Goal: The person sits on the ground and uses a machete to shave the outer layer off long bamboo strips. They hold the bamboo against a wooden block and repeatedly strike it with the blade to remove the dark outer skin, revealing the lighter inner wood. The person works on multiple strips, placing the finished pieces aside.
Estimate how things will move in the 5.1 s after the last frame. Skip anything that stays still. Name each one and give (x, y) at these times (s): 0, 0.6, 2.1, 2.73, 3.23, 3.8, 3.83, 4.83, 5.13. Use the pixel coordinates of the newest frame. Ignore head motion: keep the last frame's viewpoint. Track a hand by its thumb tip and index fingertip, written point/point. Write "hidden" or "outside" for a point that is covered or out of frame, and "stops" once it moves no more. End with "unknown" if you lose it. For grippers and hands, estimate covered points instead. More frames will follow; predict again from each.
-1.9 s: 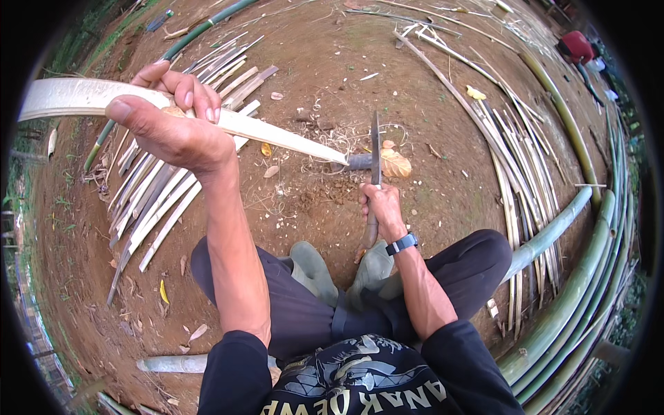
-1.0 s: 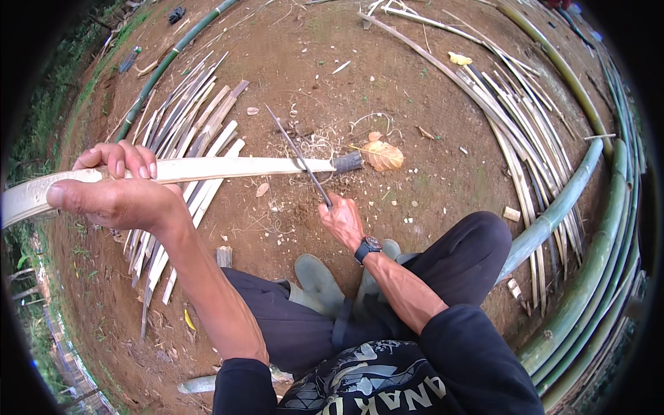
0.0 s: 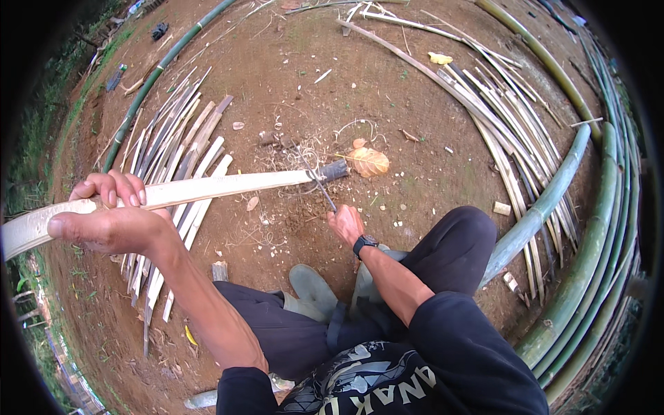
long bamboo strip with dark skin and pale inside: (187, 191) (180, 192) (177, 198) (168, 204) (208, 199) (226, 180) (229, 181) (219, 200) (225, 195)
machete with wooden handle: (322, 188) (328, 187) (325, 184) (326, 181) (369, 152) (424, 119) (429, 119) (447, 119) (451, 121)
left hand: (48, 232)/(100, 192) (49, 230)/(100, 190) (51, 248)/(90, 192) (65, 257)/(84, 205) (94, 274)/(98, 250) (111, 238)/(115, 235) (111, 237)/(116, 235) (103, 255)/(107, 258) (103, 248)/(105, 250)
right hand: (330, 213)/(337, 216) (338, 215)/(346, 217) (333, 205)/(341, 209) (334, 204)/(341, 213) (368, 152)/(351, 158) (422, 123)/(399, 115) (427, 124)/(403, 115) (459, 131)/(420, 112) (445, 130)/(417, 115)

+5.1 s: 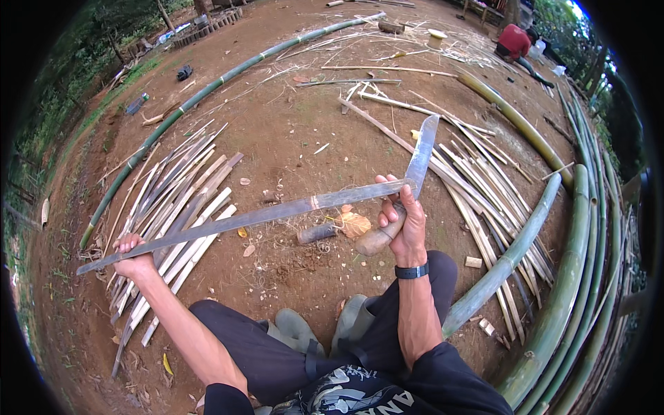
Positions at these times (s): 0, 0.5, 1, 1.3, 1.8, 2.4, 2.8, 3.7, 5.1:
long bamboo strip with dark skin and pale inside: (247, 220) (240, 215) (239, 219) (238, 216) (235, 224) (205, 233) (184, 229) (190, 219) (214, 232)
machete with wooden handle: (414, 179) (417, 186) (417, 188) (418, 188) (408, 191) (399, 188) (395, 214) (395, 215) (393, 199)
left hand: (116, 243)/(118, 245) (125, 234)/(128, 234) (118, 250)/(129, 224) (117, 246)/(127, 226) (105, 254)/(116, 240) (98, 254)/(112, 247) (107, 245)/(121, 235) (113, 245)/(121, 222) (97, 261)/(106, 242)
right hand: (409, 186)/(391, 178) (412, 187)/(397, 185) (407, 191)/(402, 182) (407, 190)/(401, 181) (407, 190)/(394, 188) (399, 187)/(388, 187) (404, 188)/(389, 189) (405, 188)/(403, 202) (397, 192)/(390, 196)

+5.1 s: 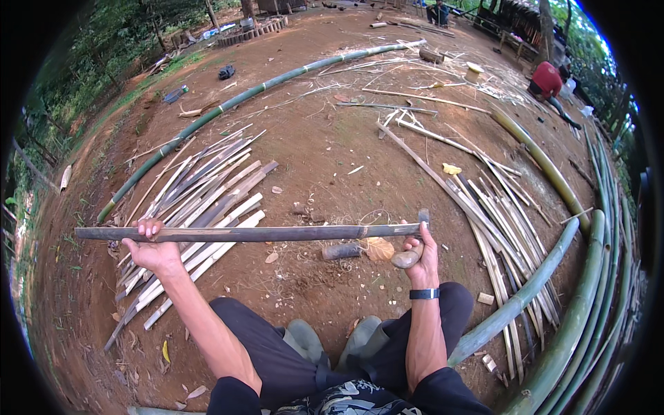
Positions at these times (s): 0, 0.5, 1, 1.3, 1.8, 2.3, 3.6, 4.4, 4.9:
long bamboo strip with dark skin and pale inside: (251, 234) (264, 235) (281, 232) (242, 236) (232, 237) (238, 231) (229, 233) (231, 235) (225, 231)
machete with wooden handle: (421, 228) (424, 228) (424, 225) (412, 242) (405, 237) (351, 240) (327, 249) (332, 251) (327, 247)
left hand: (122, 238)/(135, 223) (117, 244)/(130, 231) (114, 244)/(125, 232) (99, 253)/(116, 233) (117, 230)/(148, 207) (128, 220)/(161, 202) (120, 226)/(159, 212) (118, 227)/(154, 213) (117, 234)/(157, 216)
right hand: (426, 223)/(419, 225) (426, 221)/(415, 226) (427, 220)/(416, 226) (408, 232)/(404, 236) (398, 233)/(396, 235) (347, 260)/(350, 255) (332, 274)/(336, 276) (341, 278)/(347, 278) (335, 271)/(340, 272)

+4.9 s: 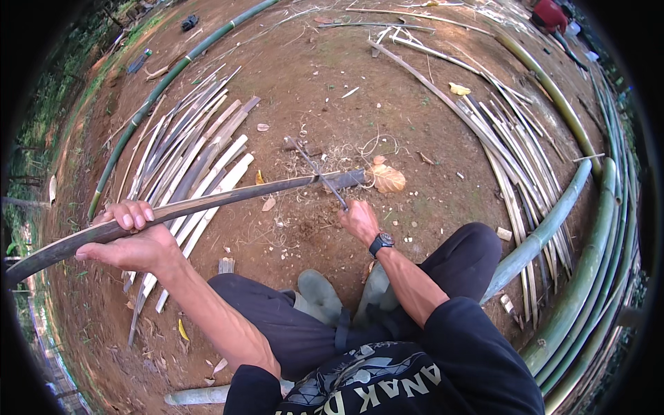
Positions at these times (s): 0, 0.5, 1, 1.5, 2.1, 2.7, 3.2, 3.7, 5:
long bamboo strip with dark skin and pale inside: (197, 204) (187, 219) (152, 220) (148, 231) (140, 229) (145, 253) (152, 263) (182, 243) (150, 255)
machete with wooden handle: (329, 185) (354, 193) (355, 190) (354, 187) (349, 185) (351, 186) (353, 187) stops
left hand: (77, 263)/(112, 217) (74, 262)/(110, 230) (90, 239)/(105, 209) (93, 243)/(109, 209) (91, 229)/(119, 205) (97, 226)/(111, 228) (79, 279)/(107, 195) (74, 250)/(106, 185) (88, 229)/(114, 215)
right hand: (342, 212)/(348, 212) (365, 216)/(371, 215) (367, 213)/(373, 210) (365, 209)/(371, 207) stops

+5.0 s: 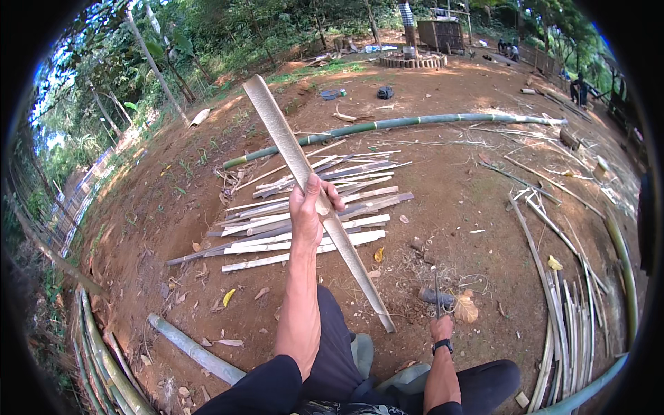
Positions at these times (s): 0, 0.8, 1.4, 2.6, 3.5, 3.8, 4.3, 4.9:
long bamboo strip with dark skin and pale inside: (332, 223) (391, 237) (382, 273) (355, 320) (364, 316) (364, 318) (337, 320) (330, 325)
machete with wooden handle: (437, 301) (438, 297) (462, 297) (444, 290) (444, 308) (444, 308) (443, 302) (437, 292)
left hand: (314, 176)/(328, 186) (398, 237)/(389, 236) (395, 272)/(385, 276) (381, 312)/(387, 305) (414, 312)/(416, 294) (416, 307)/(415, 296) (414, 299)/(411, 300) (416, 302)/(413, 303)
right hand: (435, 319)/(440, 323) (427, 303)/(426, 311) (448, 313)/(446, 321) (443, 312)/(444, 317) (443, 327)/(444, 336) (443, 330)/(443, 336) (443, 323)/(444, 329) (438, 311)/(440, 317)

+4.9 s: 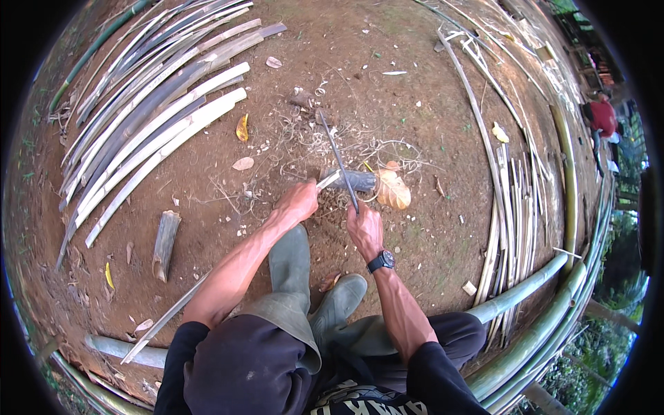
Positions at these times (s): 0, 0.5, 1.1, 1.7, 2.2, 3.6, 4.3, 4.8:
long bamboo strip with dark skin and pale inside: (213, 270) (218, 263) (241, 243) (234, 232) stops
left hand: (314, 191)/(311, 192) (311, 194)/(310, 194) (310, 194)/(309, 193) (300, 190)/(301, 187) stops

